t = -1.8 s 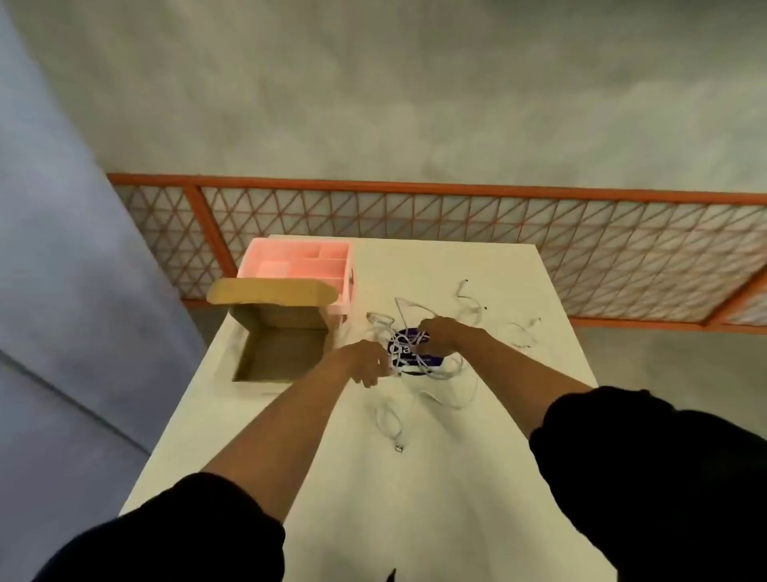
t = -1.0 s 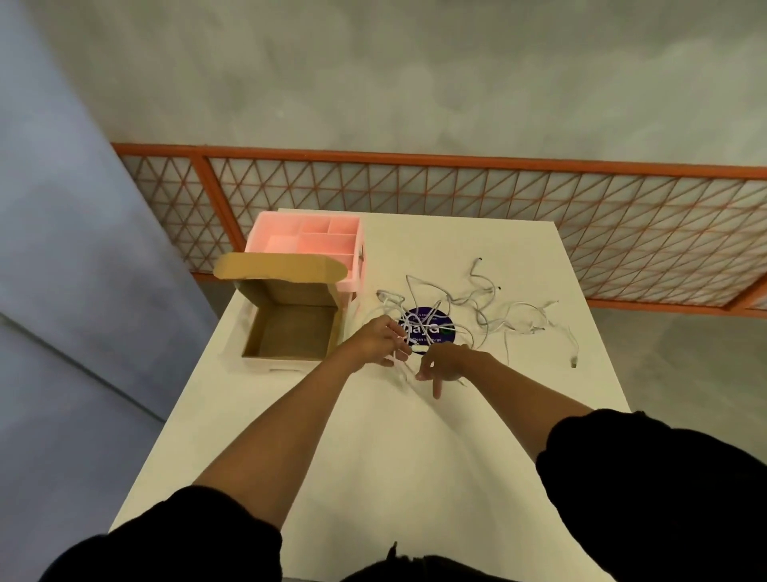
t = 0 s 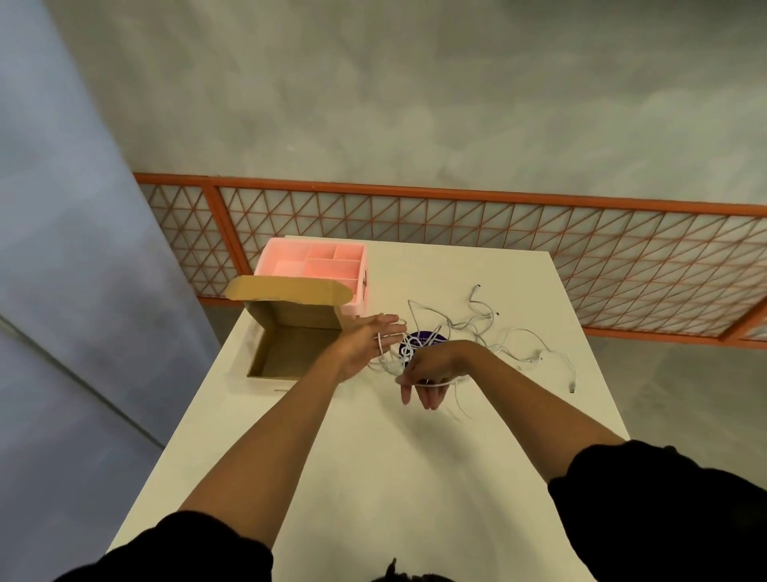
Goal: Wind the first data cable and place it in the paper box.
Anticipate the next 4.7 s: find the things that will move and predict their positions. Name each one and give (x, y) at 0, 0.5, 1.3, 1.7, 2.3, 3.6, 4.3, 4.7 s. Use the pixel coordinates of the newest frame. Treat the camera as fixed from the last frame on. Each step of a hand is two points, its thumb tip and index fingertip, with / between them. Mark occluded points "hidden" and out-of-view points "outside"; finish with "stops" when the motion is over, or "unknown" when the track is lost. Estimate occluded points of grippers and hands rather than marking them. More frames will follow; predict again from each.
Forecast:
white USB data cable: (404, 370) (403, 371) (394, 340) (395, 337) (400, 339) (396, 340) (408, 341) (407, 336)
left hand: (389, 317)/(401, 321) (384, 327)/(399, 331) (393, 325)/(410, 344) (388, 325)/(397, 336) (387, 316)/(414, 318) (398, 327)/(418, 333) (404, 325)/(398, 339) (399, 316)/(387, 335)
right hand: (396, 378)/(406, 401) (388, 373)/(399, 393) (395, 316)/(407, 343) (402, 318)/(410, 336) (410, 307)/(412, 328) (398, 306)/(407, 311) (416, 308)/(413, 337) (414, 304)/(413, 335)

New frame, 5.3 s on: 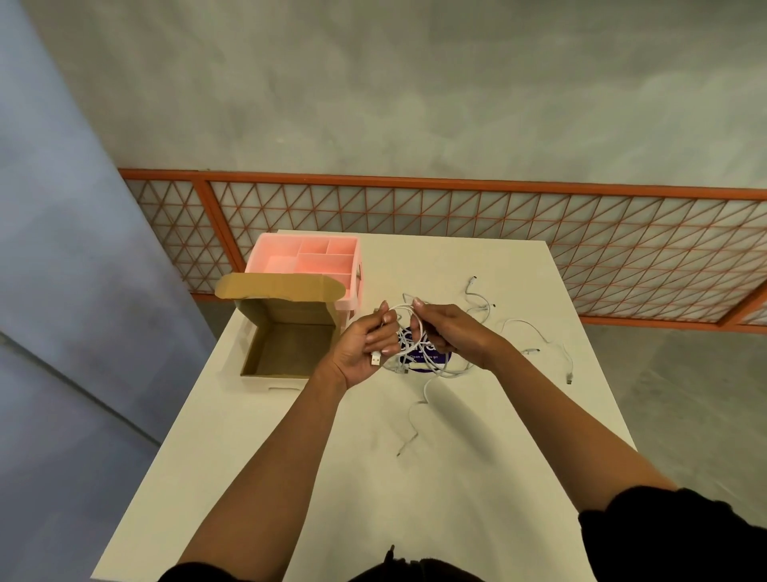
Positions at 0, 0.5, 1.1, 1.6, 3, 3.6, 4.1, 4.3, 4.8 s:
white USB data cable: (404, 329) (397, 327) (391, 338) (397, 341) (404, 335) (400, 324) (396, 329) (399, 330) (401, 324)
left hand: (390, 307)/(390, 322) (383, 299)/(405, 292) (393, 303)/(408, 302) (405, 324)/(421, 332) (397, 309)/(390, 328) (384, 299)/(388, 317) (385, 300)/(373, 323) (386, 304)/(376, 324) (391, 316)/(408, 320)
right hand: (413, 301)/(414, 331) (435, 341)/(429, 350) (407, 361)/(405, 378) (415, 330)/(417, 327) (410, 310)/(410, 326) (409, 300)/(405, 317) (405, 302)/(399, 325) (406, 303)/(410, 328) (409, 307)/(419, 329)

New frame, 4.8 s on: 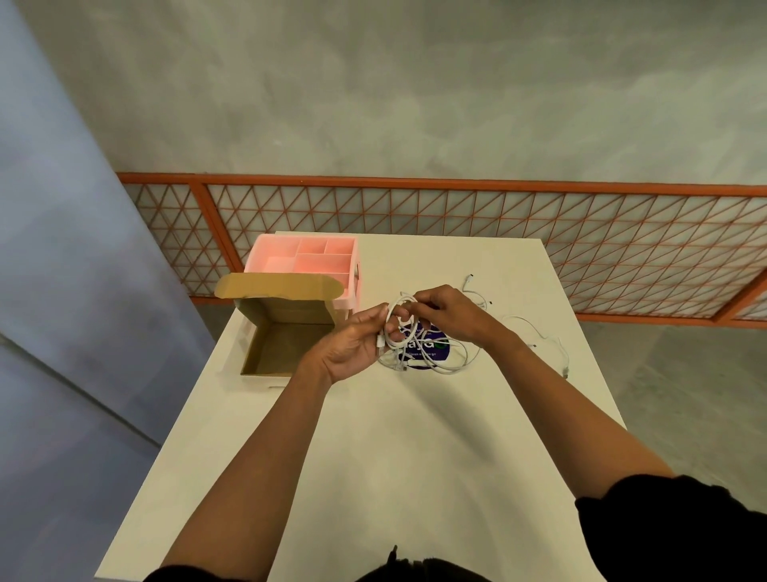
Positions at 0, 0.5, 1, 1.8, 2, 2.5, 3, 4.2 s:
left hand: (389, 313)/(405, 316) (378, 293)/(382, 311) (390, 298)/(379, 319) (389, 295)/(378, 320) (387, 298)/(375, 321) (388, 296)/(393, 317) (381, 290)/(383, 312) (374, 290)/(380, 312)
right hand: (407, 303)/(417, 325) (409, 302)/(409, 308) (434, 290)/(428, 293) (406, 318)/(401, 314) (409, 315)/(397, 316) (397, 320)/(401, 312) (401, 304)/(396, 293) (400, 308)/(397, 313)

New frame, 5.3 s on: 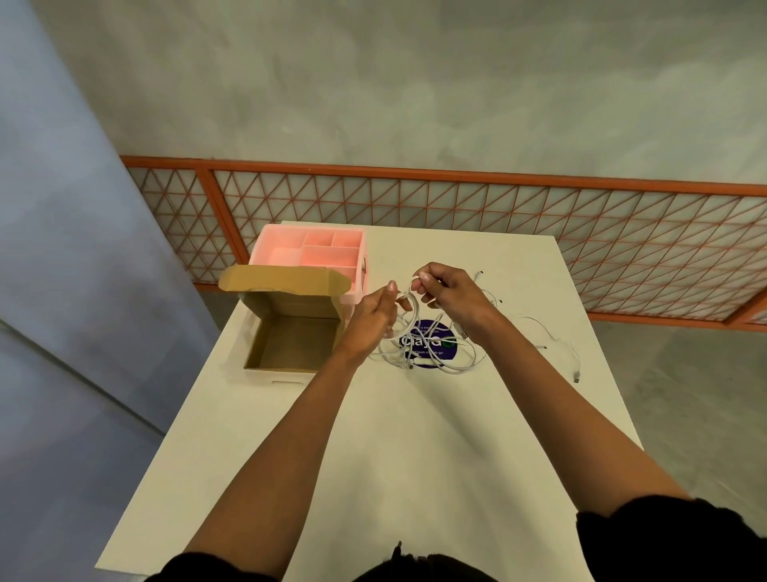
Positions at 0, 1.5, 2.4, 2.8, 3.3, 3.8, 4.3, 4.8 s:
white USB data cable: (406, 312) (425, 318) (410, 311) (410, 309) (408, 314) (398, 315) (406, 309) (410, 311)
left hand: (393, 283)/(406, 309) (416, 292)/(402, 315) (403, 284)/(401, 307) (400, 280)/(398, 304) (398, 291)/(394, 315) (388, 292)/(397, 306) (386, 284)/(399, 306) (390, 297)/(402, 307)
right hand: (420, 275)/(413, 288) (437, 283)/(442, 281) (410, 297)/(406, 303) (415, 300)/(423, 302) (422, 316)/(424, 326) (423, 303)/(406, 314) (449, 292)/(443, 294) (445, 292)/(445, 292)

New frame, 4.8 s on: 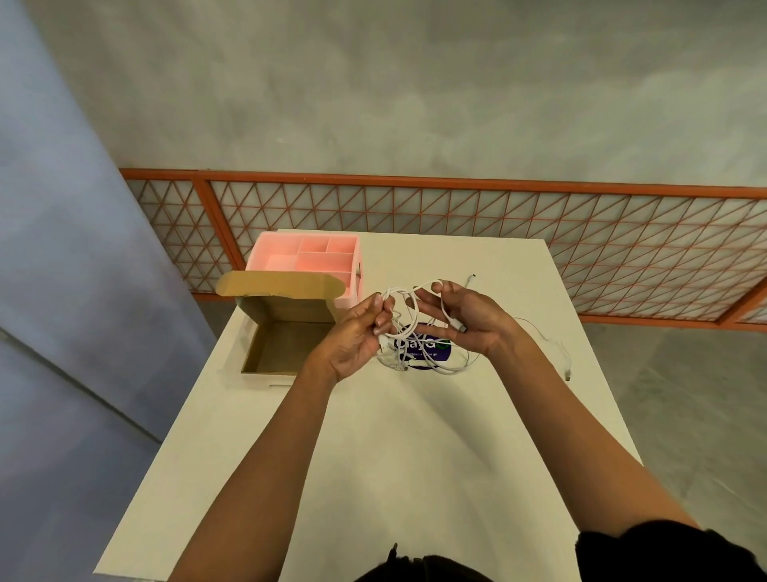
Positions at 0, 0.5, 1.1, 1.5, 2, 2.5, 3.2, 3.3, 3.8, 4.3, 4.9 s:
white USB data cable: (401, 312) (399, 311) (400, 317) (392, 311) (397, 319) (395, 315) (390, 318) (390, 314) (382, 311) (389, 307) (388, 310)
left hand: (382, 298)/(394, 308) (408, 292)/(401, 285) (413, 302)/(409, 297) (400, 288)/(394, 286) (407, 297)/(403, 295) (403, 291)/(398, 290) (395, 289)/(385, 296) (393, 287)/(385, 293) (381, 281)/(371, 288) (406, 296)/(407, 284) (400, 290)/(402, 288)
right hand: (435, 293)/(434, 292) (435, 298)/(433, 294) (436, 303)/(431, 298) (433, 292)/(418, 292) (428, 289)/(424, 288) (417, 290)/(416, 289) (400, 316)/(401, 305) (407, 307)/(402, 305) (416, 292)/(404, 304) (429, 293)/(417, 299) (419, 297)/(422, 299)

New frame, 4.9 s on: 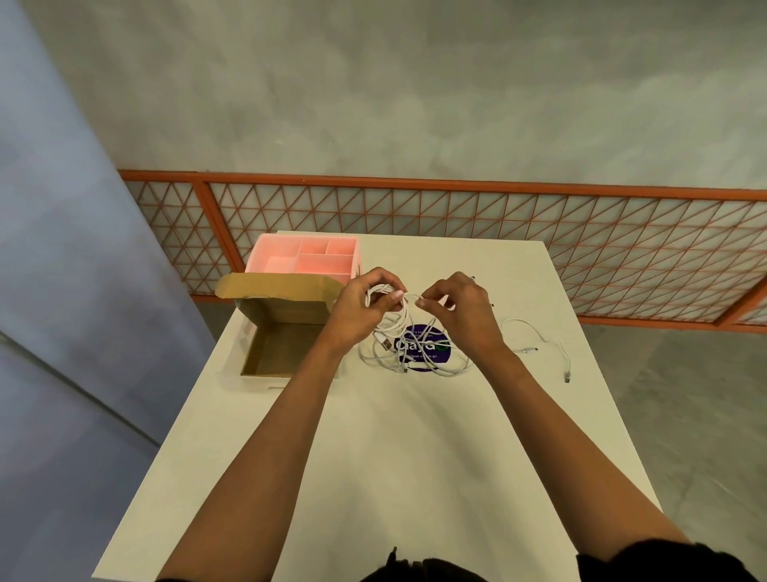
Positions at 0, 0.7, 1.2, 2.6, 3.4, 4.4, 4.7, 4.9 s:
white USB data cable: (388, 312) (388, 312) (393, 318) (404, 316) (373, 335) (281, 349) (282, 365) (281, 366)
left hand: (400, 292)/(402, 290) (397, 292)/(404, 289) (395, 296)/(405, 295) (396, 319)/(395, 310) (362, 343)/(361, 335) (266, 345)/(260, 349) (266, 357)/(259, 358) (265, 357)/(258, 360)
right hand: (420, 299)/(423, 300) (411, 305)/(397, 313) (402, 328)/(394, 330) (405, 330)/(408, 332) (379, 347)/(381, 353) (291, 345)/(300, 345) (286, 361)/(304, 358) (289, 361)/(304, 353)

